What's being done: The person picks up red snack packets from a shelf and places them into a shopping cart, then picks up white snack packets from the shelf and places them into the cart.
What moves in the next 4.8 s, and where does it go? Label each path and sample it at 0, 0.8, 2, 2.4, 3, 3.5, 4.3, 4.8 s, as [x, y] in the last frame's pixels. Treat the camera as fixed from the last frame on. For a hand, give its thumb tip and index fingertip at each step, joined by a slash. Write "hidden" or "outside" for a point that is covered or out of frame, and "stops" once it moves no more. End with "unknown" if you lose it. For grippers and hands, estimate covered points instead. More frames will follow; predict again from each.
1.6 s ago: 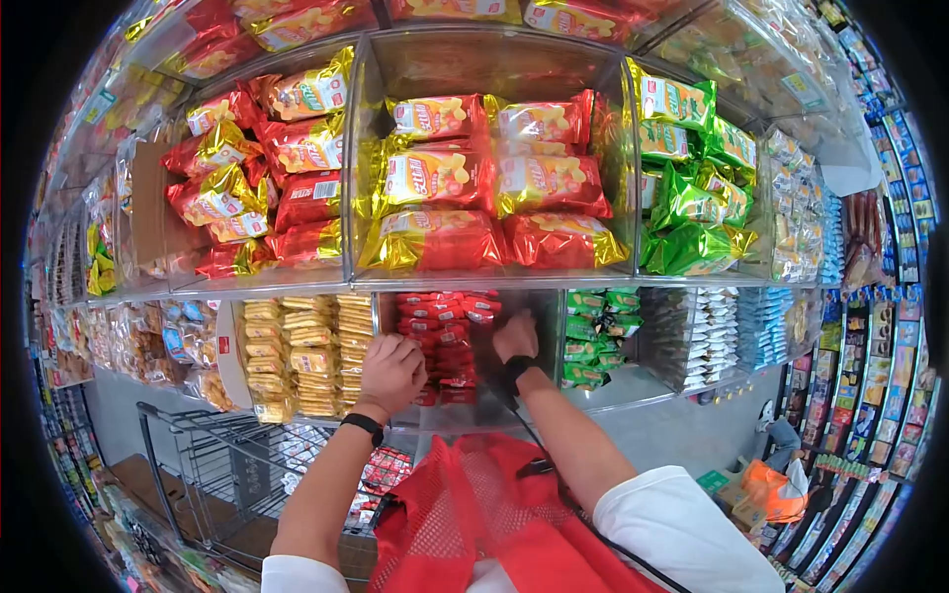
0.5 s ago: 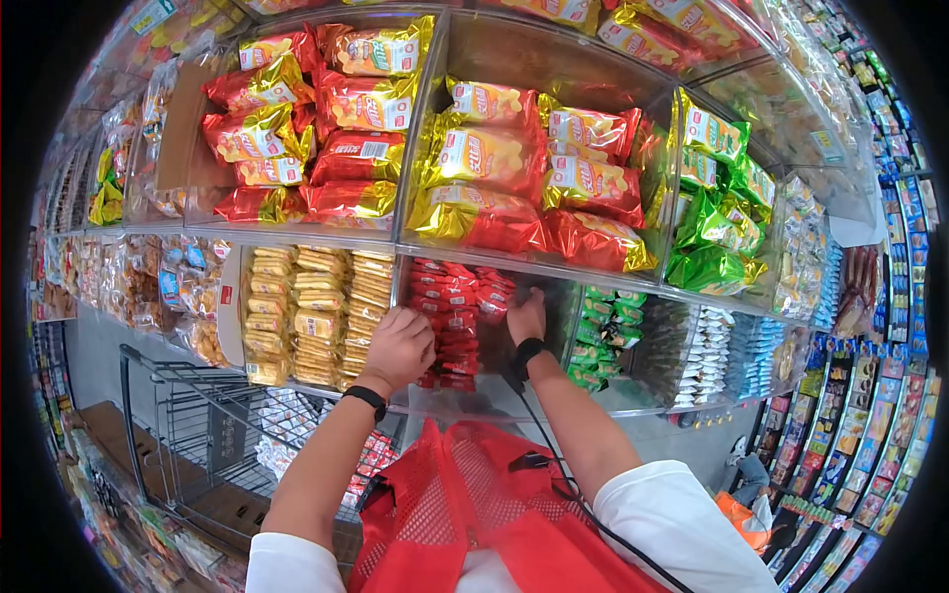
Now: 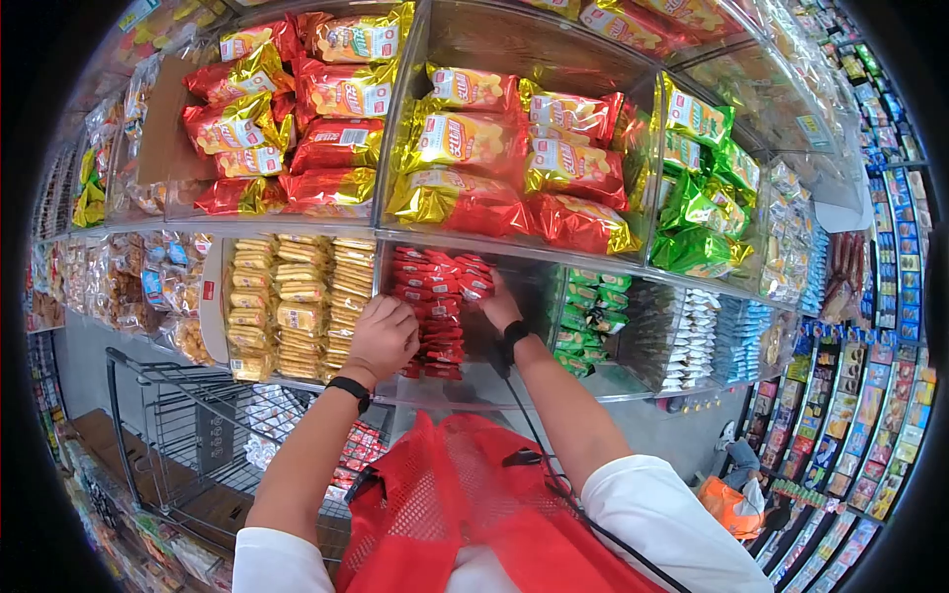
red snack packet: hidden hidden hidden hidden [377, 468] [362, 483] [355, 513] [362, 472]
left hand: [412, 333]/[412, 331] [403, 498]/[398, 493] [365, 489]/[340, 477] [383, 467]/[357, 451] [383, 475]/[369, 463] [369, 494]/[358, 480] [368, 519]/[350, 510] [366, 480]/[355, 473]
right hand: [467, 292]/[485, 267] [542, 384]/[529, 364] [472, 403]/[484, 393] [463, 411]/[480, 395] [465, 413]/[483, 392] [466, 415]/[482, 394] [457, 307]/[472, 276] [486, 299]/[497, 277]

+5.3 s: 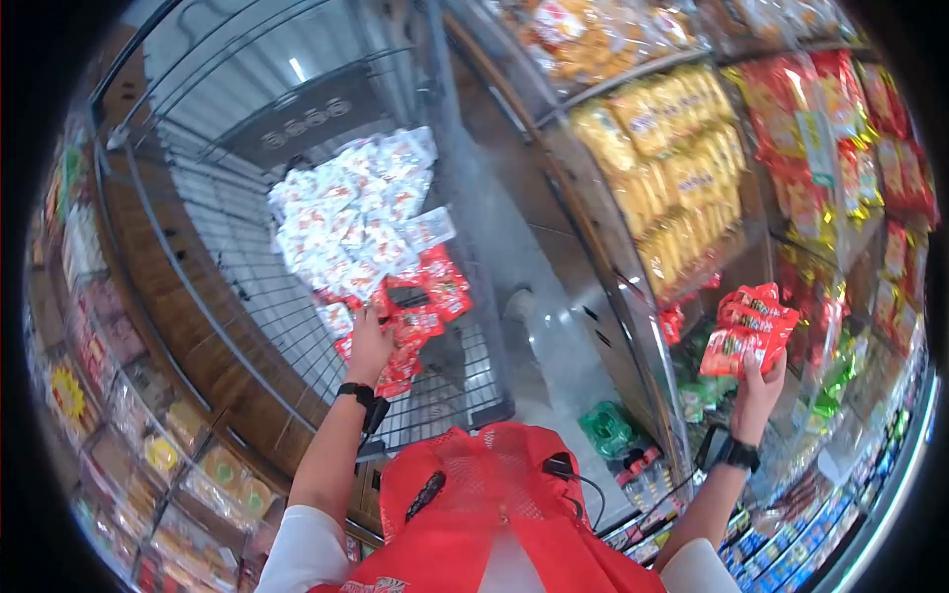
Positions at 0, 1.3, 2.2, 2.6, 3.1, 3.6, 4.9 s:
single white snack packet: hidden hidden [714, 556] [762, 557] [768, 421] [717, 310] [718, 295]
bunch of white snack packets: hidden [336, 270] [604, 580] [603, 549] [603, 498] [586, 459] [785, 409]
left hand: [387, 326]/[378, 310] [346, 290]/[325, 262] [625, 588]/[645, 533] [616, 558]/[647, 516] [618, 509]/[622, 452] [590, 467]/[593, 428] [791, 407]/[792, 371]
right hand: [750, 351]/[767, 331] [533, 342]/[512, 324] [686, 572]/[703, 540] [762, 550]/[751, 535] [754, 426]/[762, 410] [712, 314]/[714, 311] [780, 448]/[797, 396]

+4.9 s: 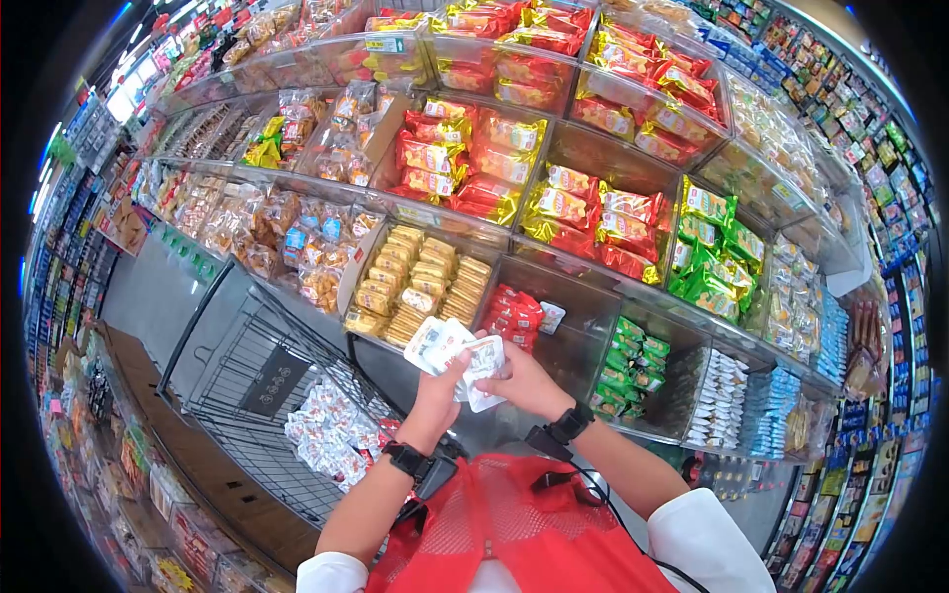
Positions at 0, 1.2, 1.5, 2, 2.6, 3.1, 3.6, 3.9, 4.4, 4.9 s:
bunch of white snack packets: [460, 360] [510, 345] [520, 332] [542, 315] [527, 317] [528, 321] [523, 294] [534, 301] [548, 311] [558, 330]
left hand: [466, 355]/[468, 335] [503, 327]/[508, 330] [493, 300]/[506, 313] [520, 294]/[512, 287] [506, 270]/[536, 279] [498, 280]/[533, 297] [548, 320]/[535, 295] [556, 324]/[530, 271] [566, 335]/[549, 271] [546, 341]/[548, 299]
right hand: [476, 382]/[478, 344] [527, 346]/[522, 314] [543, 340]/[546, 320] [552, 317]/[555, 304] [538, 330]/[533, 280] [555, 331]/[545, 307] [544, 310]/[540, 279] [537, 327]/[531, 277] [551, 324]/[538, 295] [559, 343]/[566, 301]

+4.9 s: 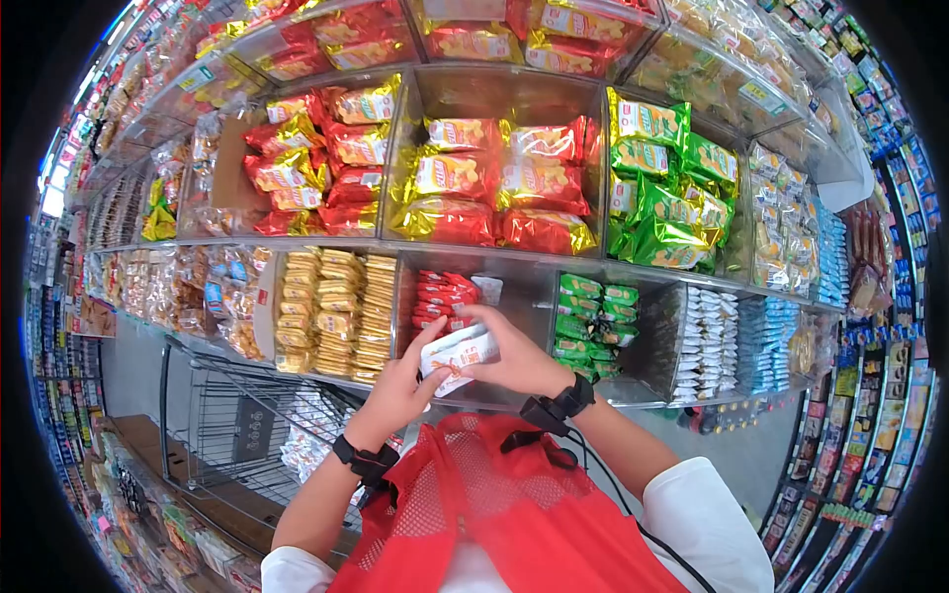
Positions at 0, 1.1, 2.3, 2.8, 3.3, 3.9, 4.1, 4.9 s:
bunch of white snack packets: [458, 356] [486, 297] stops
small stack of white snack packets: hidden [358, 379] hidden [445, 360] [493, 325] [494, 312] stops
left hand: [447, 372]/[438, 319] [398, 349]/[388, 339] [404, 346]/[388, 331] [449, 314]/[454, 305] [490, 320]/[499, 306] [424, 344]/[421, 337] [427, 337]/[423, 335] [405, 392]/[404, 382]
right hand: [466, 369]/[463, 313] [491, 303]/[494, 286] [489, 303]/[509, 295] [475, 343]/[468, 324] [503, 344]/[519, 301] [504, 311]/[505, 305] [500, 308]/[508, 301] [484, 322]/[486, 323]

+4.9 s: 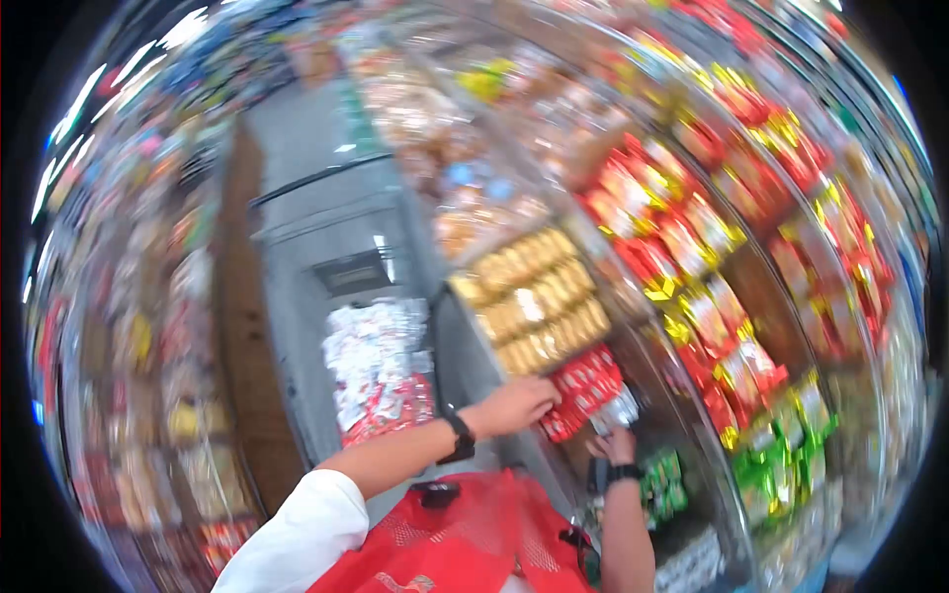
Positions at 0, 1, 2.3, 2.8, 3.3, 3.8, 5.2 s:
handful of white snack packets: hidden hidden [373, 381] [310, 404] [263, 525] [355, 584] [607, 423]
left hand: [548, 408]/[554, 402] outside [313, 559]/[314, 559] [238, 491]/[242, 487] [253, 502]/[285, 540] [344, 588]/[350, 577] outside
right hand: [608, 421]/[604, 422] [510, 472]/[511, 459] [364, 383]/[377, 373] [300, 410]/[311, 409] [263, 545]/[255, 529] outside/[364, 586] [609, 420]/[630, 430]

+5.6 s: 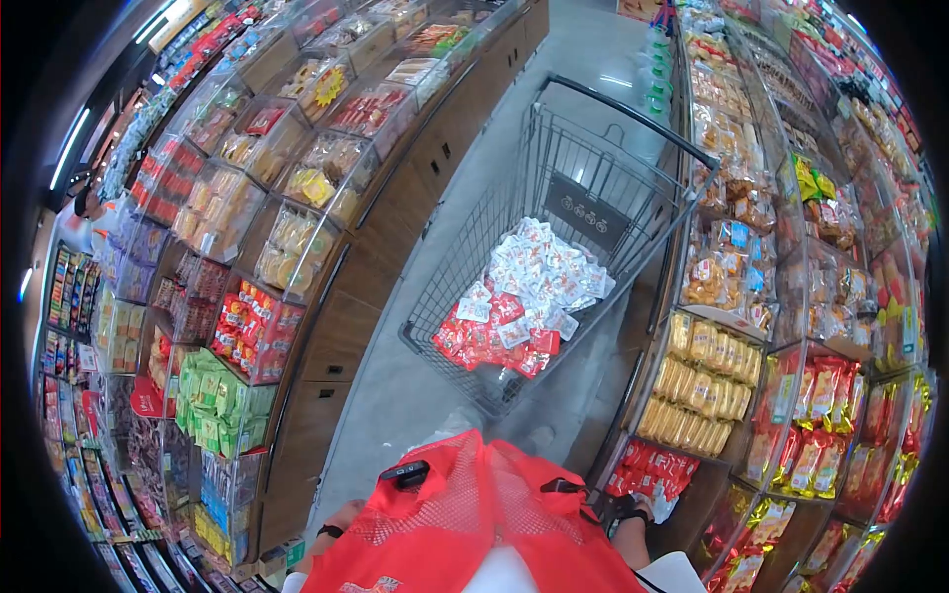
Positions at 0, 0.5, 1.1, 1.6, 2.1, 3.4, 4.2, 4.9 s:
few white snack packets: [474, 304] [474, 304] [476, 298] [470, 315] [483, 322] [658, 432] [697, 417] [640, 454]
left hand: [374, 511]/[372, 510] [371, 506]/[368, 507] [485, 313]/[489, 304] [484, 301]/[484, 301] [489, 299]/[486, 295] [695, 462]/[700, 444] [705, 486]/[727, 449] [686, 483]/[689, 465]
right hand: [636, 497]/[634, 510] [635, 496]/[633, 506] [643, 522]/[635, 523] [632, 509]/[635, 508] [694, 473]/[696, 468] [703, 484]/[704, 482] [710, 487]/[736, 472] [682, 510]/[701, 495]

